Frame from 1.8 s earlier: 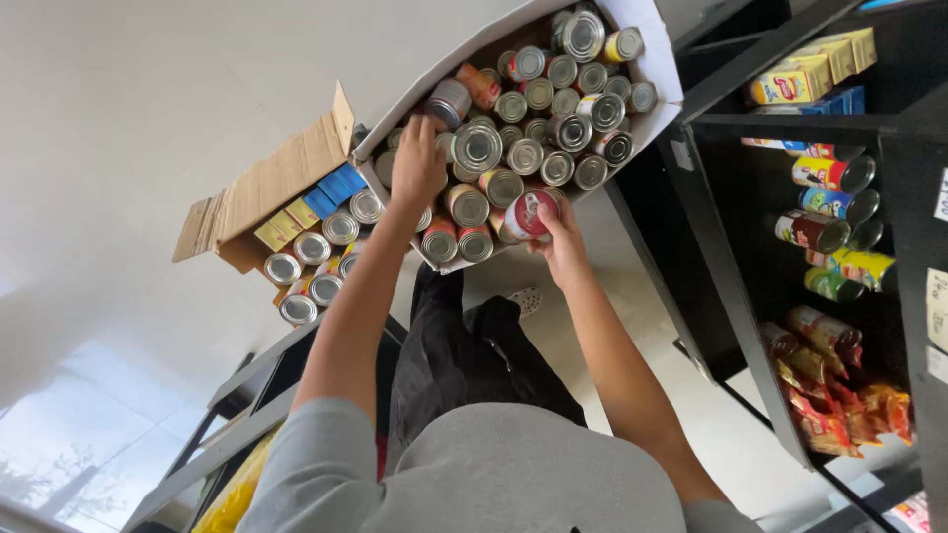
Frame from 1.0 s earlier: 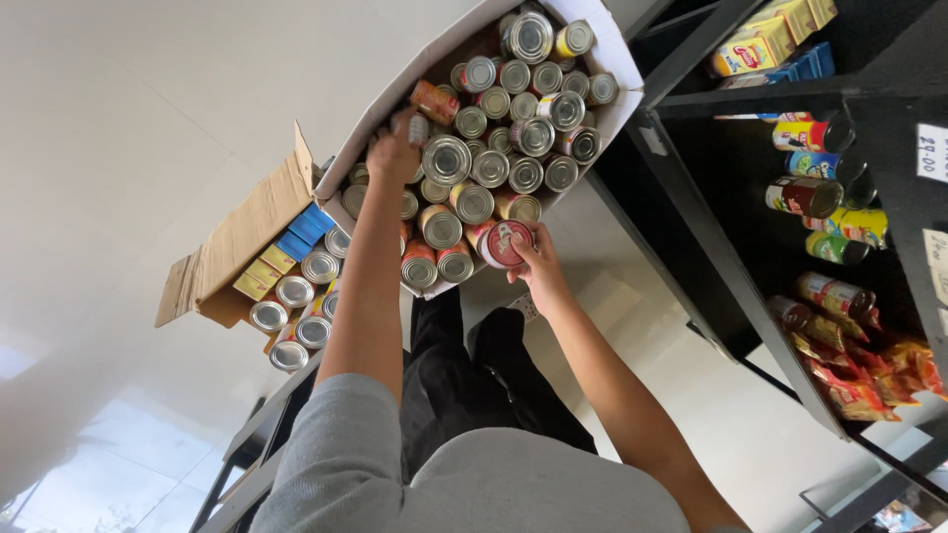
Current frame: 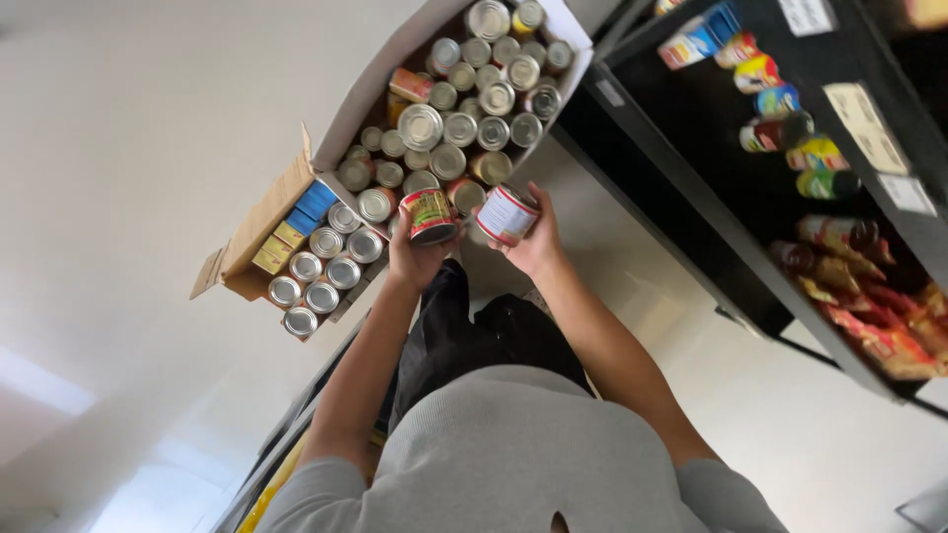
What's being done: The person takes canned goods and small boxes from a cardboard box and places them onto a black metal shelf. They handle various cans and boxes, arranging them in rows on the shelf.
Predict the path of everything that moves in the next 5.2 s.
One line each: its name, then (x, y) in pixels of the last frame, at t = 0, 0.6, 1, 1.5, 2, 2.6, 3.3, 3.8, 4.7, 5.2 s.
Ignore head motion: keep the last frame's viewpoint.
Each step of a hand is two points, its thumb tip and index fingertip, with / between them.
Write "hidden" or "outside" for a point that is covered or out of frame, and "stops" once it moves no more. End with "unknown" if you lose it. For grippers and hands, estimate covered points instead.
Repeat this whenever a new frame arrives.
short red can with pull-tab lid: (507, 216) (677, 289) (732, 312) (777, 325) (880, 315) (865, 242) (844, 216) (831, 201) hidden hidden
short red can with pull-tab lid: (430, 216) (642, 288) (725, 320) (781, 328) (892, 293) (801, 207) (746, 211) (762, 230) (739, 237) (756, 240)
short red can with pull-tab lid: (791, 256) (791, 256) (791, 256) (791, 256) (791, 256) (791, 256) (791, 256) (840, 213) hidden hidden
left hand: (399, 209)/(438, 200) (623, 265)/(656, 262) (711, 296)/(737, 294) (773, 305)/(781, 308) (889, 259)/(892, 287) (800, 187)/(786, 190) (750, 194)/(727, 197) (763, 211)/(745, 215) (737, 223)/(720, 227) (753, 225)/(735, 231)
right hand: (535, 187)/(495, 190) (717, 270)/(680, 266) (788, 308)/(736, 295) (810, 323)/(801, 314) (896, 332)/(897, 318) (854, 254)/(877, 252) (845, 211)/(875, 194) (796, 206)/(813, 196) (799, 205)/(807, 203) (794, 203)/(800, 199)

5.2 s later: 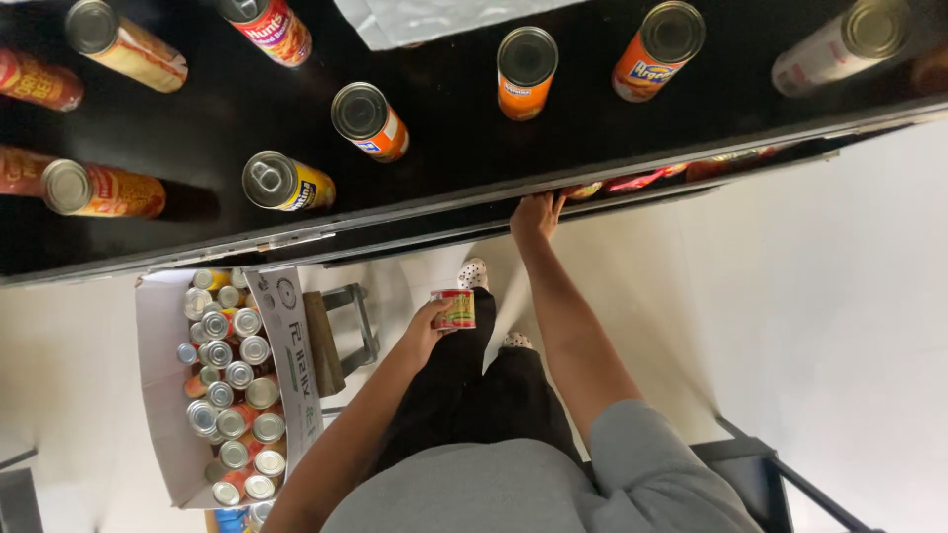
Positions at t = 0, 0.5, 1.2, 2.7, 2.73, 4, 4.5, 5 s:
short red can with pull-tab lid: (453, 309) (475, 256) (508, 167) (561, 229) (562, 228) (528, 164) stops
left hand: (443, 301)/(455, 301) (483, 262)/(467, 239) (518, 186)/(492, 158) (499, 146)/(512, 143) (501, 146)/(514, 142) (519, 157)/(508, 153) (492, 201)/(490, 181) (418, 377)/(413, 361)
right hand: (521, 202)/(529, 187) (514, 213)/(518, 184) (543, 239)/(545, 214) (578, 226)/(577, 234) (578, 227)/(577, 235) (555, 220)/(555, 211) (537, 251)/(529, 246) (456, 354)/(458, 357)

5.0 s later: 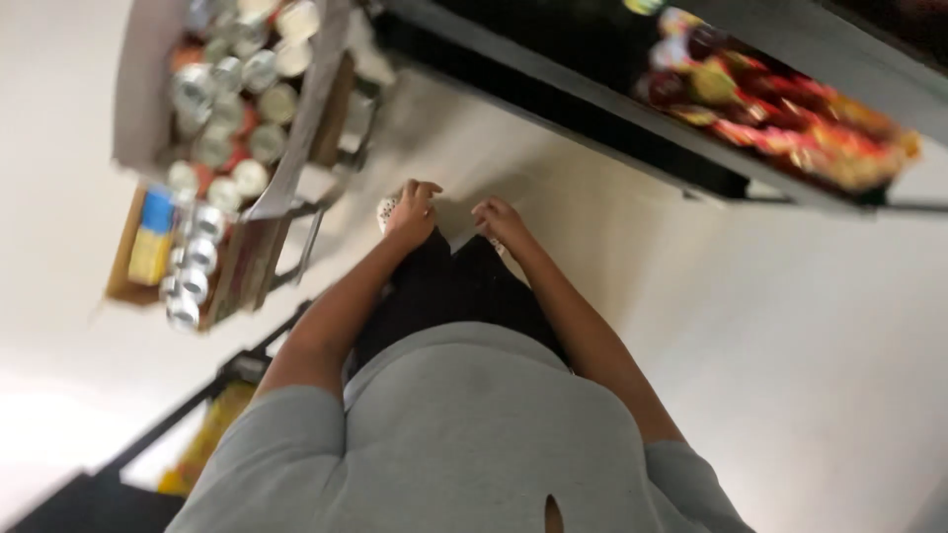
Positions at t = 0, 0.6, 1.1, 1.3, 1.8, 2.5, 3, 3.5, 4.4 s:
small yellow carton: hidden (157, 283) (157, 283) (157, 283) (157, 283) (157, 283) (182, 288) (91, 296) (87, 252)
small yellow carton: hidden (168, 273) (168, 273) (168, 273) (168, 273) (168, 273) (168, 273) (168, 273) (238, 291)
left hand: (426, 207)/(433, 187) (307, 295)/(308, 289) (273, 298)/(272, 298) (292, 294)/(290, 292) (309, 283)/(306, 280) (272, 277)/(242, 278) (266, 284)/(251, 278) (231, 294)/(204, 295) (263, 290)/(237, 292)
right hand: (477, 208)/(475, 214) (377, 239)/(375, 246) (335, 217)/(335, 223) (326, 215)/(327, 223) (336, 220)/(335, 226) (309, 241)/(310, 245) (300, 226)/(301, 231) (213, 291)/(180, 267) (217, 231)/(231, 226)

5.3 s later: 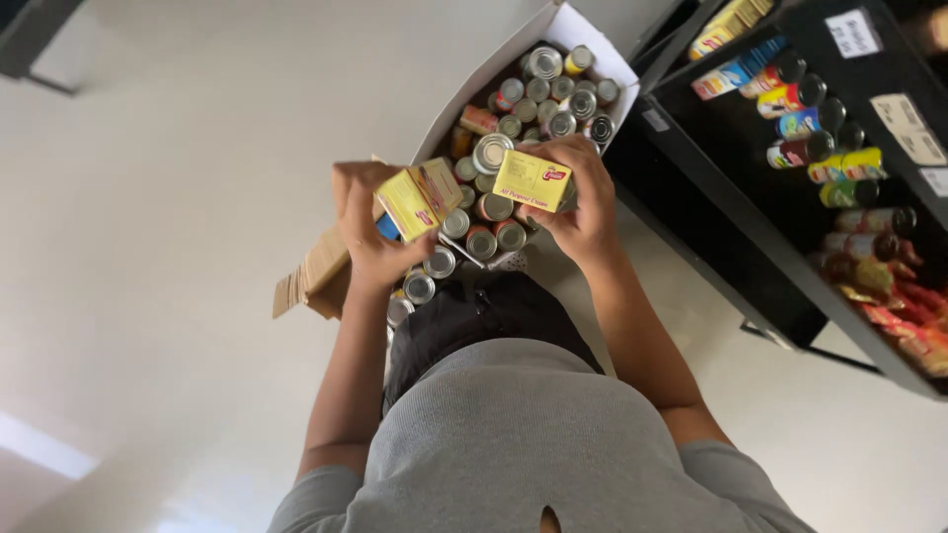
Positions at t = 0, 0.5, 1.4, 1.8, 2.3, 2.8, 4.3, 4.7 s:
small yellow carton: (533, 181) (529, 227) (682, 208) (756, 142) (762, 100) (722, 98) outside outside
small yellow carton: (418, 200) (438, 247) (564, 219) (661, 154) (670, 120) (639, 107) (689, 26) (696, 26)
left hand: (437, 225)/(400, 175) (452, 261)/(425, 216) (554, 241)/(542, 196) (644, 148)/(617, 132) (653, 135)/(625, 115) (628, 128)/(596, 93) (662, 69)/(673, 47) (668, 76)/(672, 43)
right hand: (520, 210)/(543, 151) (501, 224)/(530, 170) (614, 217)/(642, 193) (724, 162)/(724, 159) (699, 130)/(718, 121) (659, 146)/(676, 124) (618, 91)/(629, 88) (621, 87)/(627, 90)

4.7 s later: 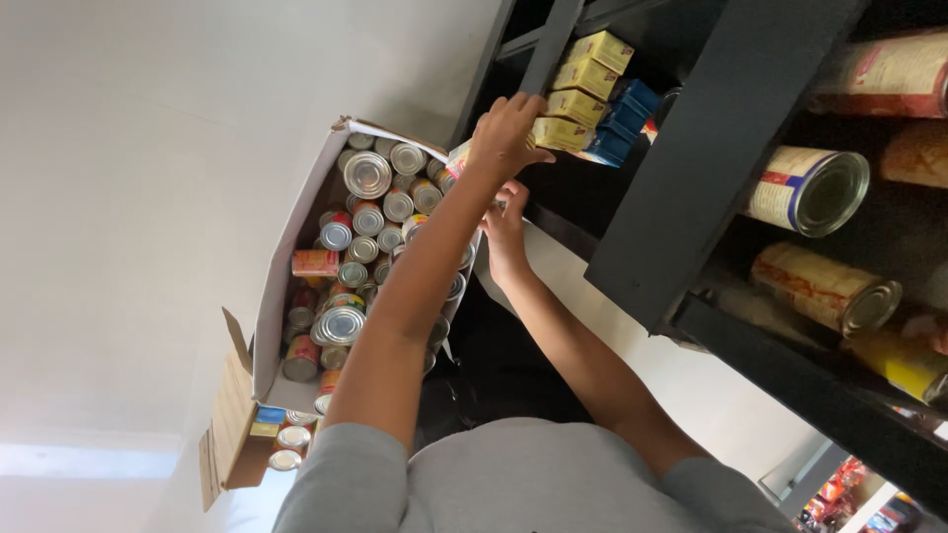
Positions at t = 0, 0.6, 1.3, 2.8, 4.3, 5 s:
small yellow carton: (464, 158) (581, 178) (557, 161) outside stops
small yellow carton: (561, 135) (591, 160) stops
small yellow carton: (264, 429) (264, 429) (264, 429) (264, 429) (600, 282) (724, 46)
left hand: (546, 159)/(543, 117) (579, 200)/(586, 173) (543, 164)/(561, 153) (349, 342)/(342, 326) (596, 295)/(602, 262) (694, 146)/(715, 106)
right hand: (486, 196)/(499, 183) (474, 214)/(469, 206) (474, 212)/(476, 196) (356, 347)/(351, 352) (594, 274)/(614, 263) (716, 56)/(743, 33)

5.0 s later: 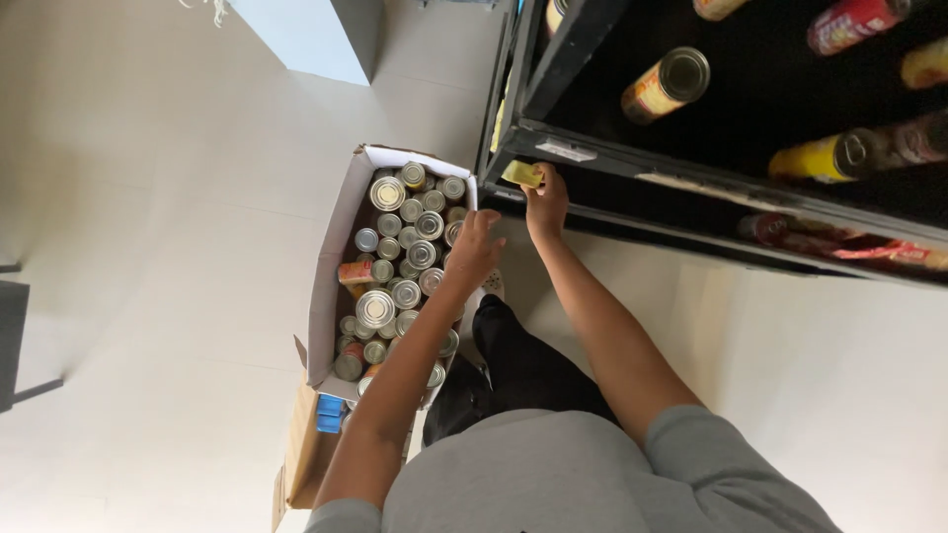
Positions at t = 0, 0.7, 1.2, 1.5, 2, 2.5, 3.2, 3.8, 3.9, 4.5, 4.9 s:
small yellow carton: (523, 175) (521, 152) (520, 160) (531, 148) stops
small blue carton: (329, 425) (329, 425) (329, 425) (329, 425) (329, 425) (332, 446) (269, 494) (271, 454) (276, 453) (287, 467) (305, 481)
left hand: (502, 243)/(495, 215) (496, 252)/(492, 240) (491, 267)/(487, 257) (465, 294)/(462, 285) (412, 429)/(407, 422) (361, 445)/(341, 437) (311, 466)/(286, 480) (343, 422)/(311, 426) (342, 420)/(311, 423) (340, 418)/(320, 407) (341, 435)/(310, 437)
right hand: (526, 181)/(535, 163) (509, 162)/(519, 154) (505, 176)/(510, 172) (493, 223)/(489, 207) (448, 381)/(431, 383) (356, 437)/(340, 442) (315, 471)/(282, 457) (309, 452)/(311, 430) (316, 450)/(316, 427) (331, 461)/(329, 440) (342, 473)/(338, 450)

